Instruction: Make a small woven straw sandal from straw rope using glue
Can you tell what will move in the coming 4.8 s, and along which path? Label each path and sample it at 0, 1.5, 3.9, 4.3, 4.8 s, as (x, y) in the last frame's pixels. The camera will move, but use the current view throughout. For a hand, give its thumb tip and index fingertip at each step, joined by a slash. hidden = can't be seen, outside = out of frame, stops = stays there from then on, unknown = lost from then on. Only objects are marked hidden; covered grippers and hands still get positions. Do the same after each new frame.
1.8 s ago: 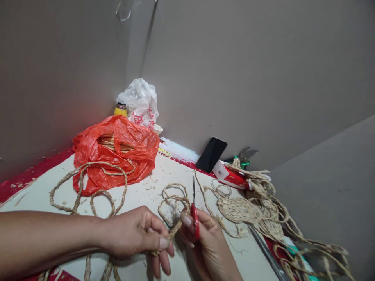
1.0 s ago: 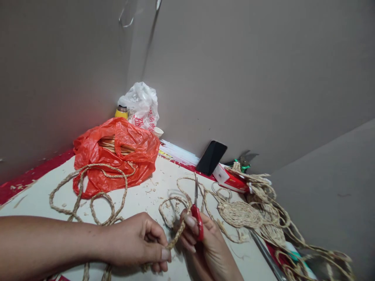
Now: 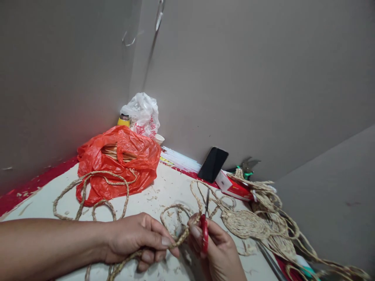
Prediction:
small red-handled scissors: (204, 225) (206, 219) (360, 237) (319, 219) (333, 235)
long braided straw rope: (122, 215) (124, 207) (144, 234) (131, 209) (137, 209)
left hand: (172, 245)/(178, 257) (168, 231)/(162, 229) (173, 207)/(173, 186) (214, 257)/(188, 262) (136, 215)/(111, 218)
right hand: (192, 226)/(193, 230) (193, 221)/(192, 221) (366, 214)/(305, 210) (319, 201)/(292, 205) (333, 218)/(307, 207)

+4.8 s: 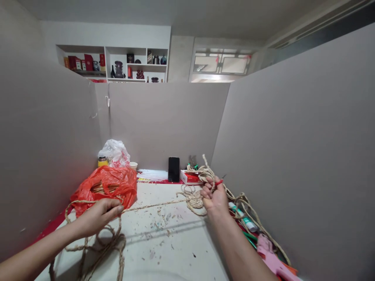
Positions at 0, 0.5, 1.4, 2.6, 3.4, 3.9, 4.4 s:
small red-handled scissors: (217, 183) (223, 184) (163, 203) (202, 177) (196, 191) (176, 219) (175, 221)
long braided straw rope: (126, 211) (118, 210) (127, 221) (119, 214) (113, 235) (115, 238) (116, 236)
left hand: (124, 208)/(112, 217) (109, 202)/(99, 211) (161, 183)/(159, 190) (172, 207)/(174, 216) (164, 214)/(163, 214) (168, 219)/(169, 218) (167, 221)/(165, 223)
right hand: (214, 176)/(207, 176) (219, 175)/(214, 181) (154, 205)/(159, 215) (191, 177)/(194, 188) (187, 189)/(185, 196) (171, 222)/(173, 230) (172, 226)/(176, 234)

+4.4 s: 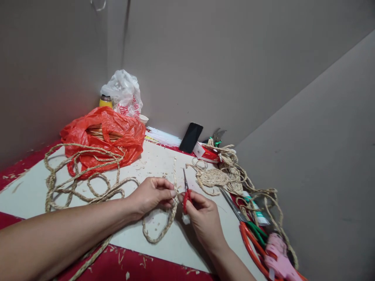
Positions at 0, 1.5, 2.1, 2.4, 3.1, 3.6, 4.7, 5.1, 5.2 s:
small red-handled scissors: (186, 194) (181, 201) (181, 200) (182, 200) (182, 201) (193, 191) (227, 183) (216, 184) (205, 189)
left hand: (181, 194)/(174, 193) (176, 188)/(170, 183) (174, 186)/(168, 181) (176, 189)/(169, 182) (175, 190)/(169, 183) (179, 195)/(175, 189) (185, 205)/(183, 199) (181, 194)/(182, 201) (182, 195)/(183, 202)
right hand: (181, 198)/(184, 208) (184, 208)/(191, 212) (184, 206)/(190, 215) (185, 207)/(191, 215) (185, 207)/(192, 217) (185, 190)/(183, 197) (216, 180)/(218, 194) (206, 182)/(204, 192) (198, 185)/(198, 196)

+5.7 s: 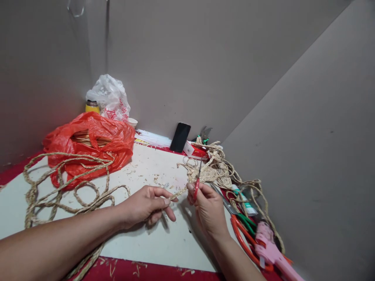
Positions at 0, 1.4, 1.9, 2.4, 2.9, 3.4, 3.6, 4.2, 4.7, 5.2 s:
small red-handled scissors: (197, 185) (207, 182) (229, 181) (231, 180) (208, 180) (176, 194) (175, 195) (175, 195) (181, 188) (224, 180)
long braided straw rope: (98, 201) (99, 200) (100, 202) (101, 201) (98, 202) (95, 202) (95, 202) (96, 203) (93, 203) (88, 208)
left hand: (172, 201)/(175, 202) (178, 208)/(178, 210) (169, 203)/(171, 211) (171, 204)/(175, 196) (166, 196)/(170, 198) (159, 183)/(161, 181) (159, 183)/(161, 181) (160, 184)/(162, 179) (168, 195)/(170, 195) (173, 207)/(172, 214)
right hand: (188, 184)/(191, 195) (198, 182)/(201, 192) (218, 175)/(224, 190) (221, 174)/(224, 189) (202, 176)/(205, 189) (180, 204)/(188, 209) (179, 204)/(187, 208) (179, 201)/(184, 210) (174, 188)/(172, 199) (217, 177)/(217, 187)

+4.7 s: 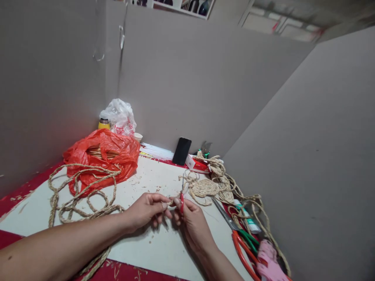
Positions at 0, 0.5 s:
small red-handled scissors: (182, 199) (220, 193)
left hand: (170, 204)/(172, 205) (173, 215)/(173, 222)
right hand: (175, 198)/(173, 209) (213, 189)/(214, 199)

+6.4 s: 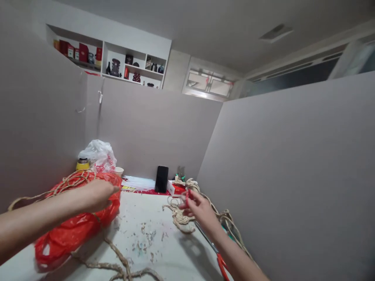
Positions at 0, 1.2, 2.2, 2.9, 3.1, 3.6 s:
small red-handled scissors: (187, 194) (184, 225) (167, 218) (167, 218) (167, 218) hidden
long braided straw rope: (79, 179) (83, 191) stops
woven straw sandal sole: (183, 221) hidden (146, 189) (130, 186) (130, 197) (130, 208)
right hand: (181, 197)/(180, 197) (185, 237)/(189, 235) (183, 232)/(182, 230) (167, 226)/(174, 243) (186, 232)/(191, 240) (172, 220)/(171, 220)

